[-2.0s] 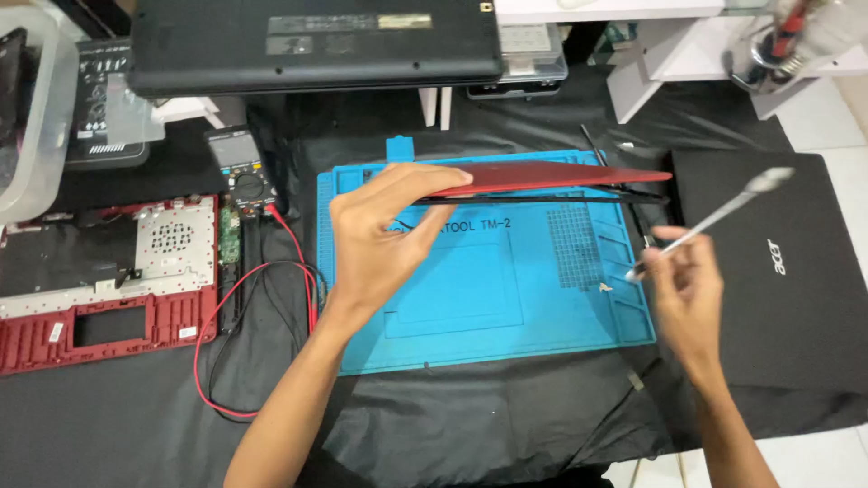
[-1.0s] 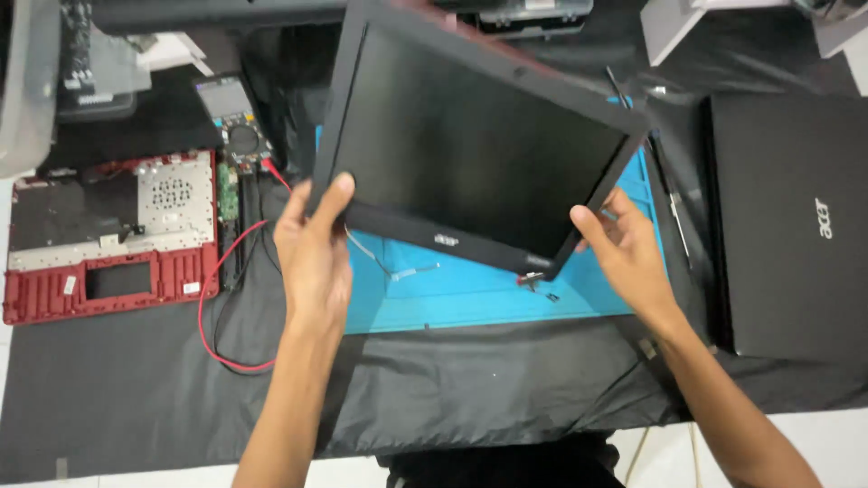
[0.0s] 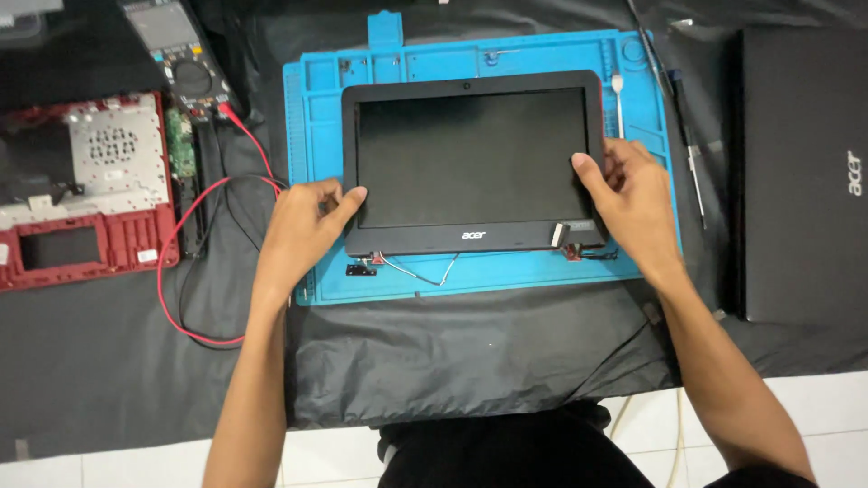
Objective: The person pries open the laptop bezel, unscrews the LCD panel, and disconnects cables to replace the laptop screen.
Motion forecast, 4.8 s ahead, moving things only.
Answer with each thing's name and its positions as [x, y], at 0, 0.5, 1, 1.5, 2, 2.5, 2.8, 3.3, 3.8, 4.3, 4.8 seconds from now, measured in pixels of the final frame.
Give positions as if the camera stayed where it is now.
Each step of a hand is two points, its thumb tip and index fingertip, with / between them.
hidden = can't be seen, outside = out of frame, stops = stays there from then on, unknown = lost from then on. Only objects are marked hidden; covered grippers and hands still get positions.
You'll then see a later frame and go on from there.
laptop screen panel in red lid: [471, 163] [468, 169] [452, 154] stops
black screen bezel: [471, 165] [473, 173] [471, 162] [508, 135] [265, 264] [61, 193] [59, 175] [56, 187] [92, 182] [123, 178] [105, 179]
red laptop base with metal plate: [75, 192] [75, 192] [75, 192] [75, 192] [75, 192] [75, 192] [75, 192] [75, 192] [65, 188] [108, 182] [96, 181]
left hand: [362, 191]/[339, 213] [362, 197]/[338, 217] [334, 178]/[332, 207] [314, 182]/[318, 198] outside outside outside outside outside outside outside
right hand: [578, 160]/[598, 149] [577, 170]/[597, 151] [573, 181]/[592, 163] [633, 164]/[648, 149] [456, 227]/[415, 213] [183, 200]/[158, 189] [172, 201]/[137, 172] [174, 214]/[140, 185] [199, 233]/[158, 201] [202, 227]/[172, 186] [200, 233]/[156, 163]

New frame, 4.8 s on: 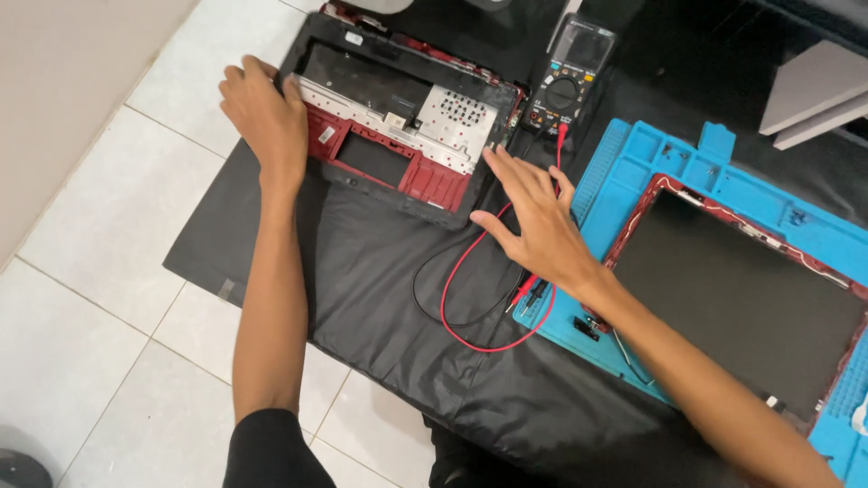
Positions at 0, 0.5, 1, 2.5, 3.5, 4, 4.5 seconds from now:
laptop screen panel in red lid: [732, 298] [732, 298] [732, 298] [746, 312] [782, 314] stops
black screen bezel: [397, 118] [399, 112] [373, 129] stops
red laptop base with metal plate: [397, 118] [400, 115] [373, 125] stops
left hand: [288, 78]/[271, 74] [298, 71]/[286, 64] [458, 101]/[456, 99] [636, 232]/[645, 195] [664, 290]/[696, 268] [664, 295]/[692, 280] [666, 296]/[694, 283]
right hand: [475, 219]/[494, 149] [479, 223]/[496, 157] [666, 318]/[675, 285] [842, 367]/[859, 350] outside outside outside

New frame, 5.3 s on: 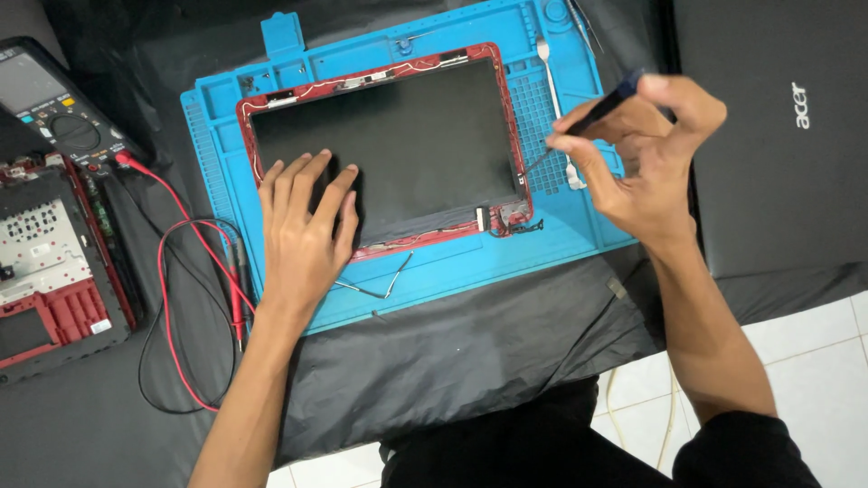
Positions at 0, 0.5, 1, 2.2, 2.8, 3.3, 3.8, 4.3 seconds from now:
black screwdriver with blue cap: [583, 123] [580, 138] [566, 152] [574, 156] [596, 146] [602, 147] [593, 140] [647, 115]
left hand: [349, 197]/[349, 169] [494, 202]/[500, 164] [535, 168]/[558, 155] [578, 181]/[549, 146] [399, 116]/[364, 69] [421, 121]/[392, 91] [507, 179]/[514, 160] [478, 154]/[478, 138]
right hand: [559, 139]/[644, 86] [562, 146]/[596, 126] [549, 161]/[601, 140] [546, 169]/[568, 138] [584, 146]/[664, 117] [628, 135]/[691, 104] [603, 129]/[672, 102] [687, 116]/[736, 108]

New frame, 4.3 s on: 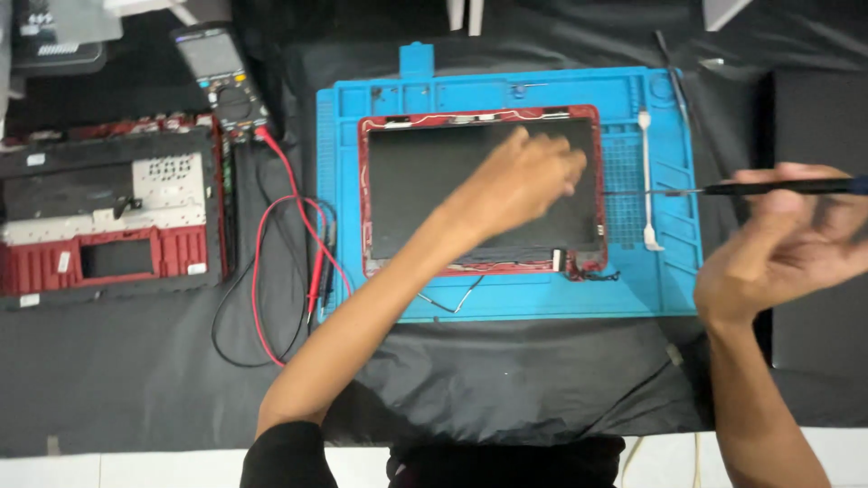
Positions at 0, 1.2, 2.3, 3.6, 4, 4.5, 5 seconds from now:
black screwdriver with blue cap: [739, 188] [721, 201] hidden [370, 183] [368, 193] [364, 211] [367, 209]
left hand: [565, 191]/[569, 176] [414, 103]/[418, 95] [347, 176]/[351, 170] [377, 237]/[391, 226] [373, 250]/[389, 237] stops
right hand: [781, 197]/[834, 199] [756, 206]/[789, 185] unknown

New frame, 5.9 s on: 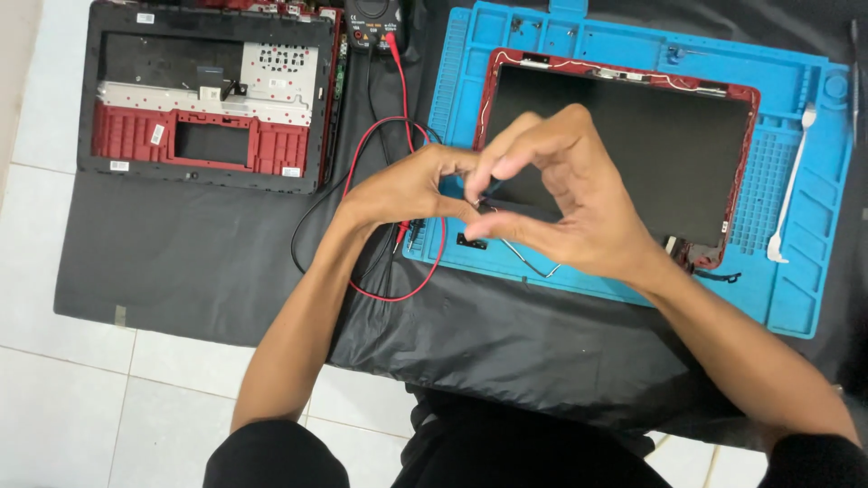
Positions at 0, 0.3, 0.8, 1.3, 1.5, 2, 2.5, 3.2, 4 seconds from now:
black screwdriver with blue cap: [488, 201] [523, 180] [494, 179] [504, 161] [535, 115] [617, 45] [609, 49] [785, 7] hidden
left hand: [481, 227]/[481, 205] [467, 212]/[491, 199] [480, 222]/[492, 200] [484, 223]/[486, 205] [475, 163]/[482, 144] [472, 174]/[475, 139] [465, 139]/[467, 134] [521, 64]/[516, 55] [520, 27]/[533, 28]
right hand: [477, 230]/[507, 163] [496, 179]/[497, 137] [477, 209]/[462, 180] [485, 182]/[474, 155] [536, 111]/[532, 76] outside/[705, 7] [710, 1]/outside outside outside

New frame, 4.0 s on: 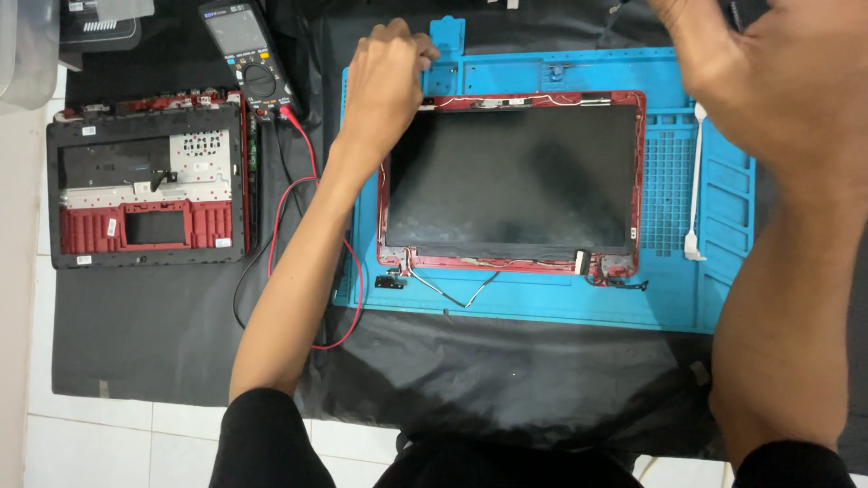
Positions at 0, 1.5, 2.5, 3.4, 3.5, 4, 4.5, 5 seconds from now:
black screwdriver with blue cap: hidden [732, 232] [710, 239] [693, 267] [706, 258] [699, 243] [694, 244] [716, 230]
left hand: [417, 56]/[429, 55] [494, 222]/[503, 214] [653, 213]/[671, 209] [687, 291]/[697, 252] [671, 277]/[691, 258] [673, 265]/[682, 244] [690, 269]/[690, 245] [651, 278]/[666, 223]
right hand: [675, 8]/[686, 11] [780, 221]/outside [726, 238]/[805, 242] [699, 291]/[763, 271] [721, 266]/[765, 230] [713, 251]/[710, 229] [706, 257]/[707, 230] [723, 236]/[737, 216]

